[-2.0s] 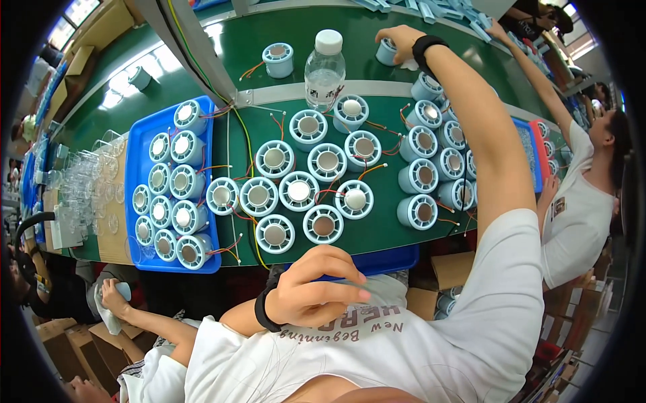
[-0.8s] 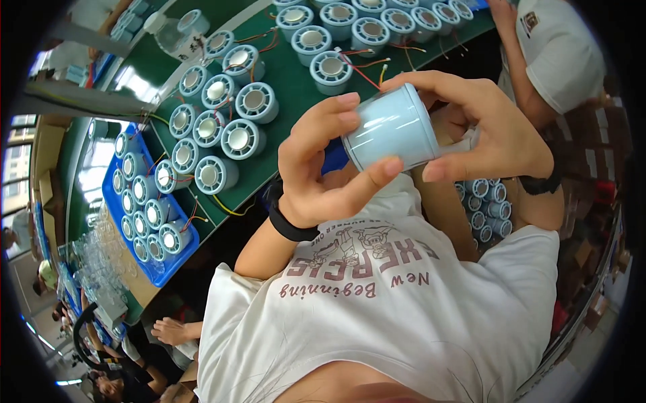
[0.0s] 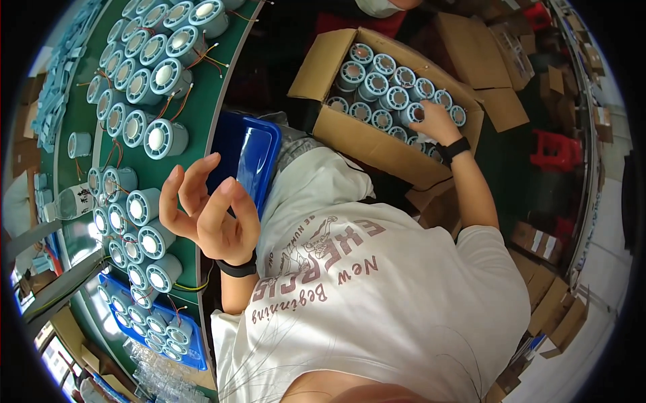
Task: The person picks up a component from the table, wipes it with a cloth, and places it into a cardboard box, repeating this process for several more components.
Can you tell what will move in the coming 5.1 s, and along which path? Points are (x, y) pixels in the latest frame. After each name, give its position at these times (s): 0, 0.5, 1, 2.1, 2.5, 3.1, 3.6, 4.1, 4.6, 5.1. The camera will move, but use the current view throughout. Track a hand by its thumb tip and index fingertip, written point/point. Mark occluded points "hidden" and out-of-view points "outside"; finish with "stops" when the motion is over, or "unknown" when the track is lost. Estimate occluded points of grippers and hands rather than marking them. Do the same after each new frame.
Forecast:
light blue cylindrical component: (79, 145) (79, 145) (79, 145) (212, 131) (232, 138) (442, 94) (435, 122) hidden hidden hidden
light blue cylindrical component: (59, 170) (59, 170) (59, 170) (59, 170) (59, 170) (59, 170) (59, 170) (59, 170) (59, 170) (46, 144)
white wiping cloth: (357, 85) (395, 72) (93, 81) (186, 130) (205, 142) (464, 129) (416, 93) (252, 25) (209, 66) (173, 110)
left hand: (230, 177)/(229, 177) (233, 185)/(241, 177) (194, 259)/(184, 259) (207, 222)/(132, 211) (154, 232)/(194, 178) (181, 191)/(203, 145) (211, 167)/(224, 133) (203, 207)/(207, 174) (198, 299)/(196, 278) (173, 274)/(151, 253)
right hand: (414, 124)/(421, 109) (371, 42)/(369, 21) (90, 94)/(67, 109) (114, 166)/(158, 135) (236, 192)/(139, 140) (443, 115)/(444, 74) (428, 133)/(441, 114) outside (55, 123)/(47, 136) (58, 130)/(44, 140)

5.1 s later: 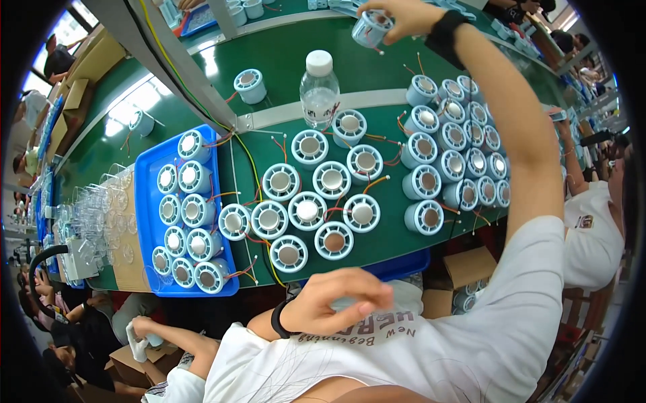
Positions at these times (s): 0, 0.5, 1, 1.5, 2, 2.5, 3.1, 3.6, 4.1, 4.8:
light blue cylindrical component: (371, 28) (436, 264) (440, 292) (474, 311) (453, 358) hidden hidden hidden hidden hidden
light blue cylindrical component: (249, 86) (249, 86) (249, 86) (249, 86) (249, 86) (249, 86) (376, 68) (450, 237) (447, 290) (474, 312)
white wiping cloth: (501, 294) (485, 290) (499, 297) (504, 331) hidden hidden hidden (506, 225) (502, 304) (515, 292)
left hand: (369, 309)/(387, 288) (422, 296)/(421, 248) (413, 302)/(435, 281) (431, 291)/(434, 292) (444, 298)/(441, 285) (431, 311)/(442, 299) (386, 303)/(403, 283) (412, 271)/(420, 243) (430, 320)/(440, 276) (423, 290)/(424, 284)
right hand: (383, 43)/(361, 13) (452, 301)/(446, 229) (458, 324)/(459, 260) (474, 338)/(497, 299) (446, 361)/(455, 362) (540, 301)/(551, 287) (396, 76)/(366, 53) (469, 250)/(451, 187) (466, 320)/(474, 260) (466, 322)/(482, 300)

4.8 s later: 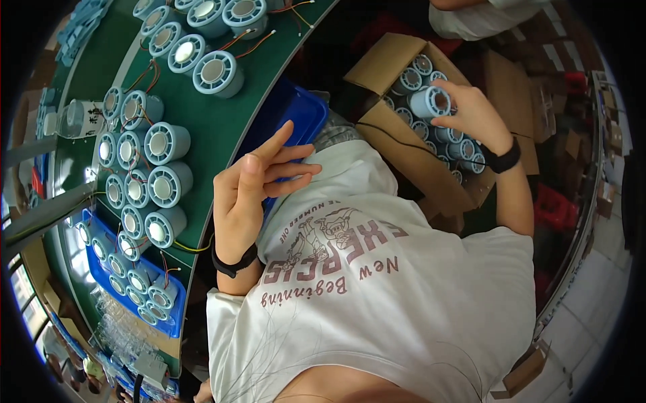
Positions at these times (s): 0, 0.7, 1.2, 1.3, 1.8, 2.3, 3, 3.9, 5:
light blue cylindrical component: (47, 194) (47, 194) (47, 194) (68, 88) hidden (243, 114) (402, 79) hidden hidden
light blue cylindrical component: (68, 257) (68, 257) (68, 257) (68, 257) (68, 257) (68, 257) (68, 257) (68, 257) (231, 71)
white wiping cloth: (404, 20) (427, 6) outside outside (94, 19) (314, 35) (457, 80) outside (191, 17)
left hand: (247, 149)/(290, 130) (276, 152)/(292, 125) (233, 225)/(242, 184) (221, 224)/(226, 185) (196, 173)/(112, 167) (242, 177)/(203, 112) (220, 151)/(281, 135) (245, 159)/(269, 132) (225, 160)/(124, 141)
right hand: (437, 119)/(432, 83) outside (98, 54)/(74, 75) (115, 40)/(87, 67) (104, 61)/(77, 58) (331, 139)/(212, 57) (426, 113)/(404, 58) outside (228, 88)/(128, 78)

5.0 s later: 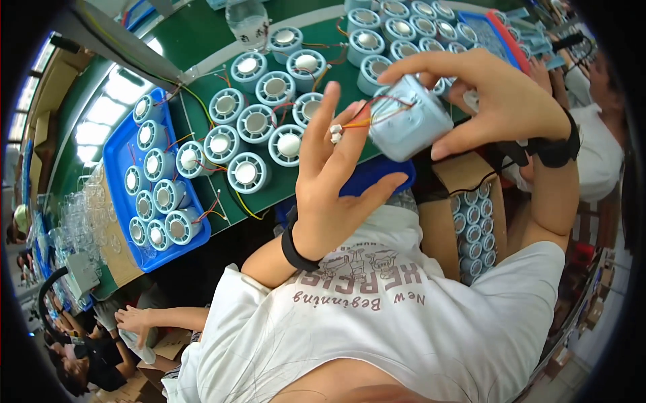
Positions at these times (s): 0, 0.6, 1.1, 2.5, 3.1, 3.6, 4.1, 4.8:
light blue cylindrical component: (409, 118) (439, 197) (474, 208) hidden hidden hidden hidden hidden
light blue cylindrical component: (307, 68) (307, 68) (307, 68) (307, 68) (305, 69) (341, 47) (370, 157) (363, 151)
white wiping cloth: (471, 100) (500, 190) (507, 227) hidden hidden hidden (418, 100) (421, 137)
left hand: (390, 174)/(362, 99) (415, 205)/(433, 184) (422, 191)/(424, 196) (377, 191)/(383, 171) (378, 175)/(371, 138) (364, 157)/(334, 106) (381, 193)/(343, 105) (375, 198)/(240, 101)
right hand: (446, 145)/(394, 67) (461, 214)/(450, 150) (479, 239)/(486, 195) (400, 118)/(375, 100) (329, 71)/(299, 50) (366, 64)/(332, 24) (423, 186)/(346, 92) (392, 163)/(368, 103)

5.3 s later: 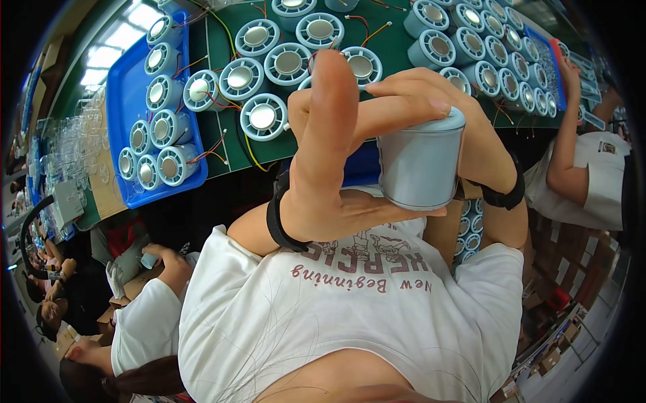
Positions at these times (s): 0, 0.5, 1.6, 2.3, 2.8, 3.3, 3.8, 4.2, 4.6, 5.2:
light blue cylindrical component: (420, 156) (390, 33) outside (404, 119) (390, 125) (402, 92) (394, 104) (388, 103) stops
light blue cylindrical component: (131, 25) (131, 25) (131, 25) hidden hidden hidden hidden outside outside (402, 105)
white wiping cloth: hidden hidden hidden (470, 63) (412, 107) (474, 22) outside outside outside (471, 86)
left hand: (419, 182)/(381, 80) (394, 142)/(422, 142) (365, 151)/(387, 117) (396, 165)/(380, 69) (404, 188)/(387, 78) (399, 125)/(427, 103) (390, 128)/(408, 113) (376, 131)/(412, 103) (377, 176)/(405, 131) (395, 146)/(371, 41)
right hand: (402, 137)/(385, 83) (410, 63)/outside outside (479, 76)/(438, 22) (433, 142)/(433, 118) (503, 25)/(489, 10) outside outside outside (453, 119)/(398, 22)

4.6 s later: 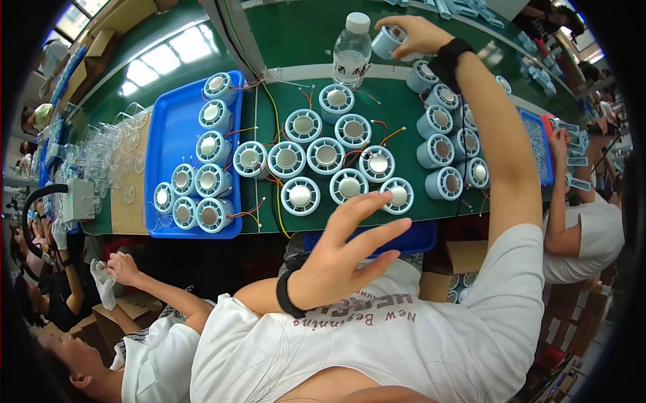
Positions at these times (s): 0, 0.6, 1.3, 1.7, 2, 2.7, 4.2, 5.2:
light blue cylindrical component: (389, 41) (407, 201) (396, 205) (386, 209) (382, 205) (407, 222) (470, 252) (469, 231)
white wiping cloth: (412, 55) (453, 188) (442, 197) (427, 203) (422, 191) (489, 245) (468, 258) hidden
left hand: (381, 250)/(405, 220) (397, 230)/(390, 155) (394, 237)/(312, 140) (378, 238)/(382, 181) (388, 228)/(308, 157) (411, 248)/(355, 173) (477, 244)/(472, 249) (483, 237)/(469, 244)
right hand: (397, 55)/(376, 27) (439, 212)/(410, 139) (412, 218)/(402, 158) (406, 242)/(379, 162) (402, 232)/(366, 158) (486, 247)/(476, 231) (468, 259)/(468, 257) (470, 245)/(460, 237)

